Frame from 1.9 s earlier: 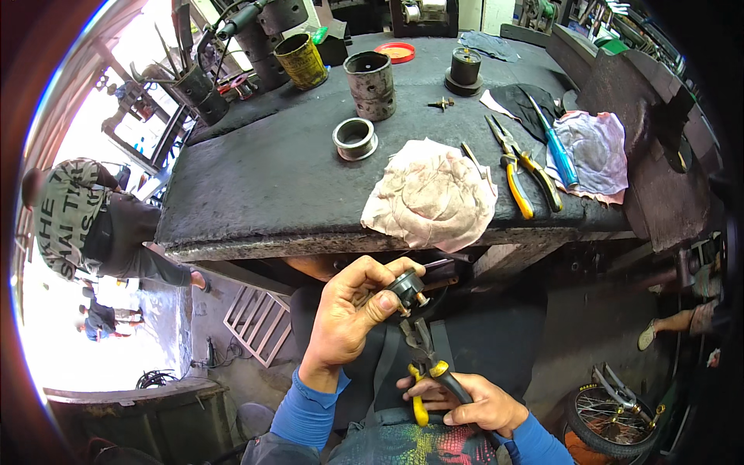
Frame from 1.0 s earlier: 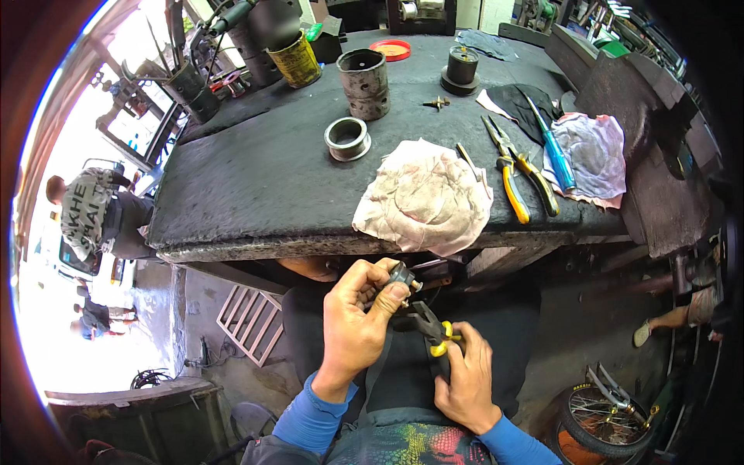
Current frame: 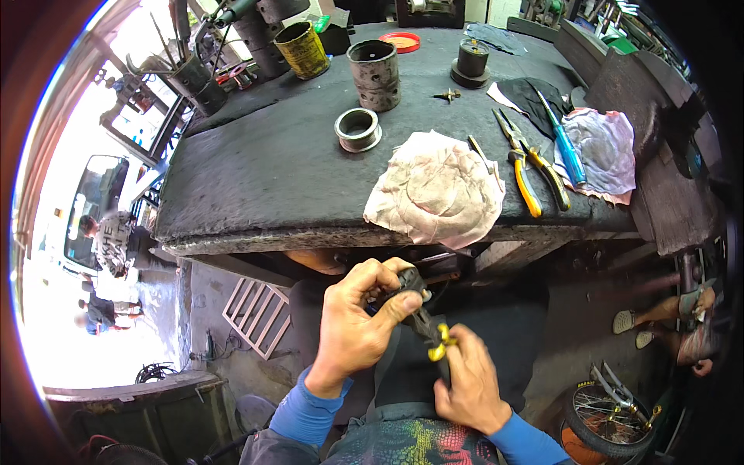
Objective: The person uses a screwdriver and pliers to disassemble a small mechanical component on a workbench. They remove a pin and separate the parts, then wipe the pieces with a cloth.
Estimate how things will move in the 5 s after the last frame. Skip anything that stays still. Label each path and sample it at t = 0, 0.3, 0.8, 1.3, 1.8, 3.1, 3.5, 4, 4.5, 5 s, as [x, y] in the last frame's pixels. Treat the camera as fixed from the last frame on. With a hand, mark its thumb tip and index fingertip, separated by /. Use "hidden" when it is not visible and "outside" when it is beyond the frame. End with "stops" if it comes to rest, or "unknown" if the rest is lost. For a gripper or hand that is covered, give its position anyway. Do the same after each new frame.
yellow and black combination pliers: [435, 337] [442, 337] [426, 357] [438, 321] [424, 360] [561, 141] [548, 125] stops
round black solenoid cap: [409, 282] [405, 271] [407, 289] [408, 270] [410, 288] [400, 269] [429, 267] [426, 265] [399, 276] [405, 274]
copper terminal bolt: [405, 314] [405, 314] [404, 315] [405, 314] [406, 314] hidden hidden hidden [411, 301] [414, 299]
left hand: [419, 297]/[401, 294] [406, 277]/[397, 276] [397, 301]/[394, 288] [415, 277]/[399, 284] [398, 299]/[396, 289] [379, 265]/[391, 269] [415, 286]/[413, 276] [413, 281]/[411, 281] [394, 289]/[394, 284] [395, 287]/[396, 278]
right hand: [439, 383]/[440, 352] [446, 390]/[438, 353] [457, 419]/[412, 392] [447, 361]/[450, 331] [446, 421]/[408, 387] [568, 180]/[579, 159] [431, 297]/[429, 299] [435, 288]/[431, 282] [405, 312]/[418, 293] [411, 310]/[424, 294]

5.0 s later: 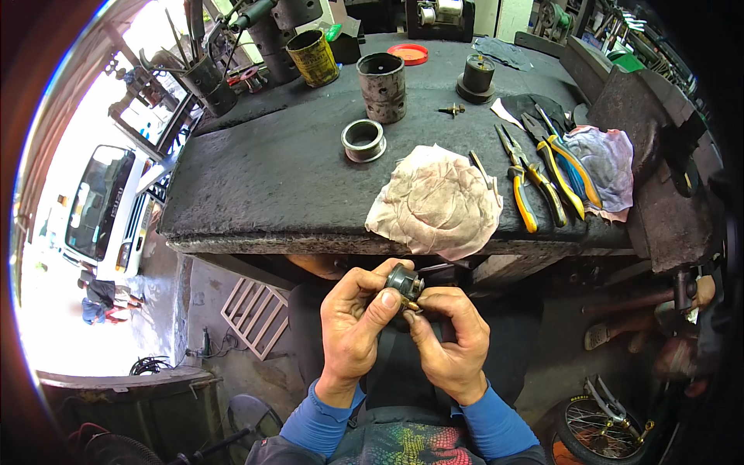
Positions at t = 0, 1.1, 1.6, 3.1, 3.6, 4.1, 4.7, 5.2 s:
round black solenoid cap: [403, 281] hidden [431, 154] [432, 155] [447, 161] [447, 168] [461, 161] [444, 167]
copper terminal bolt: [412, 306] hidden hidden hidden hidden [429, 178] [412, 164] [403, 151]
left hand: [393, 293]/[395, 285] [394, 147]/[412, 162] [445, 148]/[440, 162] [425, 177]/[423, 158] [429, 178]/[430, 159] [424, 181]/[427, 165] [399, 170]/[411, 156] [385, 155]/[401, 146]
right hand: [408, 316]/[421, 302] [468, 187]/[472, 163] [459, 157]/[463, 158] [445, 178]/[446, 161] [434, 194]/[445, 149] [434, 200]/[448, 149] [452, 182]/[458, 153] [441, 192]/[462, 163]

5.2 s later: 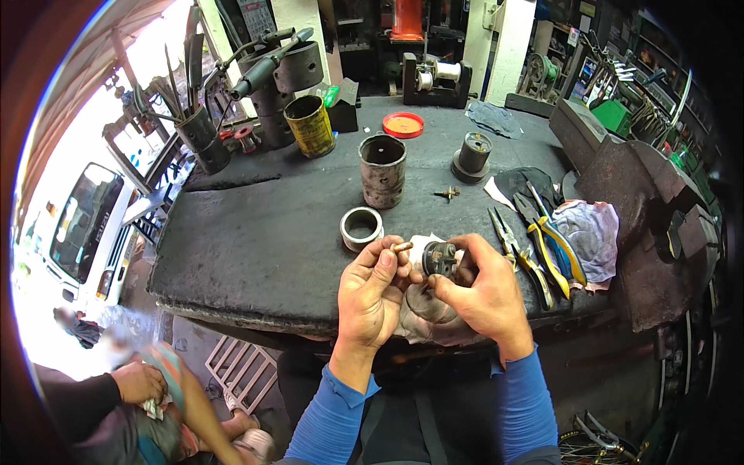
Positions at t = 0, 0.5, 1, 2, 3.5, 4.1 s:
round black solenoid cap: [439, 259] [453, 220] stops
copper terminal bolt: [402, 246] [399, 238] [400, 235] [422, 258] [442, 286] [441, 281]
left hand: [384, 252]/[400, 241] [384, 249]/[395, 232] [386, 248]/[395, 229] [402, 264]/[412, 245] [421, 279]/[421, 267] [418, 274]/[418, 263]
right hand: [435, 283]/[456, 250] [468, 257]/[470, 232] [452, 221]/[435, 210] [456, 227]/[454, 193] [433, 291]/[438, 270] [432, 287]/[438, 264]

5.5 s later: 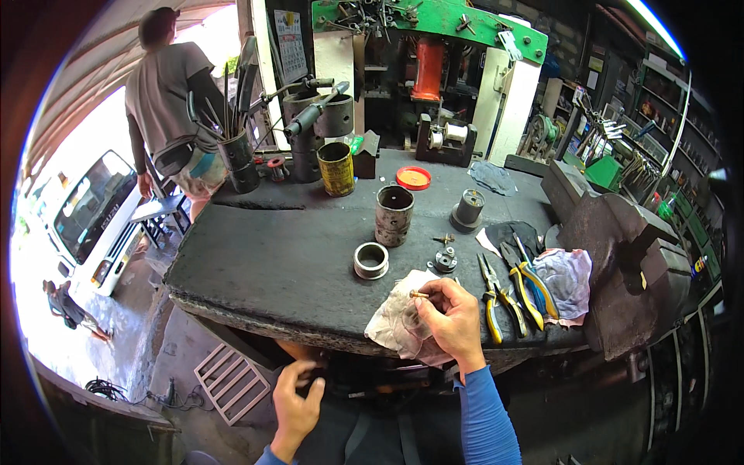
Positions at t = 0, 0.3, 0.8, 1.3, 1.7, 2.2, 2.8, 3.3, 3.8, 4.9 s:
small silver nut: [430, 264] [430, 264] hidden hidden hidden [462, 354] [439, 408] [419, 412] [403, 401] [479, 376]
left hand: [321, 384]/[307, 365] [307, 413]/[296, 403] [420, 265]/[418, 256] [418, 265]/[416, 259] [415, 265]/[415, 259] [430, 360]/[454, 350] [415, 408]/[429, 398] [396, 407]/[399, 397] [399, 406]/[399, 400] [389, 291]/[395, 268]
right hand: [419, 302]/[420, 294] [414, 304]/[418, 293] [483, 369]/[487, 354] [492, 404]/[493, 397] [469, 409]/[469, 404] [474, 389]/[482, 371] [432, 422]/[444, 395] [414, 422]/[426, 400] [409, 416]/[409, 396] [493, 380]/[468, 371]

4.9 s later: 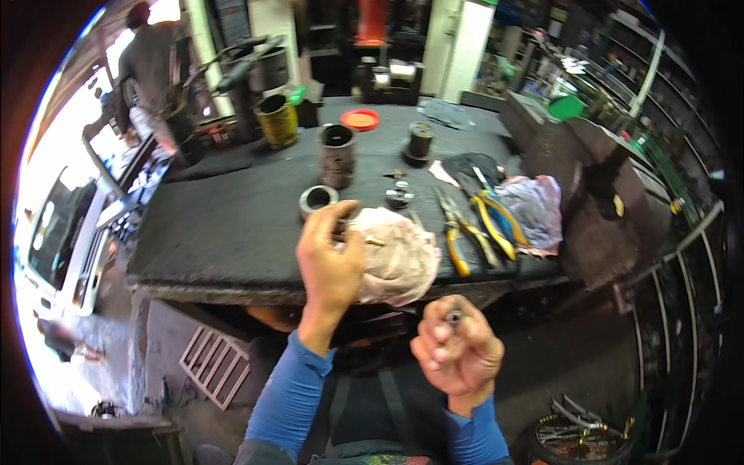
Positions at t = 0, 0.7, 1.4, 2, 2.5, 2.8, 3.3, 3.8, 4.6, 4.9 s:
copper terminal bolt: [374, 243] [386, 246] [378, 237] [387, 193] [393, 209] [402, 212] [406, 215] [405, 213] [398, 217] [394, 215]
small silver nut: [453, 316] [437, 250] [423, 204] stops
left hand: [349, 234]/[352, 208] [366, 251]/[375, 227] [374, 242]/[374, 232] [374, 197]/[369, 186] [380, 208]/[375, 195] [389, 210]/[386, 199] [391, 214]/[390, 201] [393, 213]/[392, 201] [384, 213]/[382, 203] [382, 216]/[378, 202]
right hand: [470, 320]/[441, 312] [441, 240]/[447, 225] [434, 220]/[433, 203] [400, 219]/[399, 216] [407, 224]/[409, 215] [408, 222]/[408, 218] [411, 222]/[414, 221] [413, 221]/[413, 217] [404, 226]/[406, 222] [400, 227]/[401, 223]

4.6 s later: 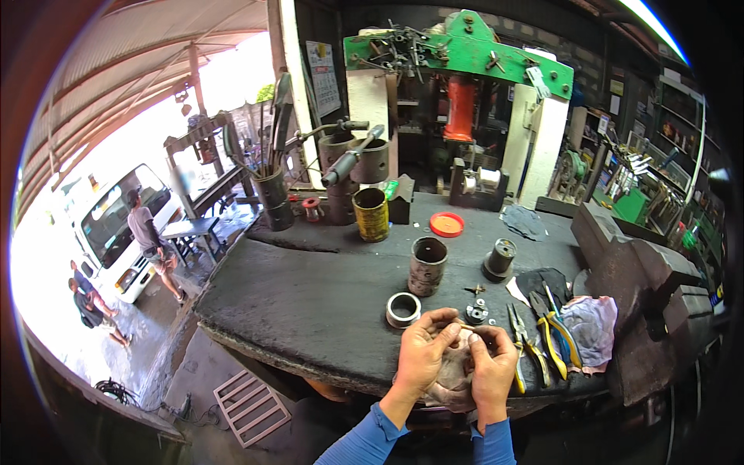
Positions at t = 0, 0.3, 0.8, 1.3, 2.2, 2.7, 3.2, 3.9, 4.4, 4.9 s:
copper terminal bolt: [467, 328] [464, 326] [463, 327] [467, 324] [489, 318] [489, 318] [489, 318] hidden hidden hidden
left hand: [456, 324]/[455, 312] [454, 327]/[451, 312] [452, 325]/[449, 310] [456, 323]/[454, 311] [342, 385]/[337, 369] [317, 437]/[280, 426] [320, 448]/[295, 436] outside outside outside
right hand: [471, 336]/[474, 333] [468, 337]/[470, 333] [469, 340]/[472, 333] [474, 428]/[483, 417] outside [494, 464]/[521, 462] outside unknown

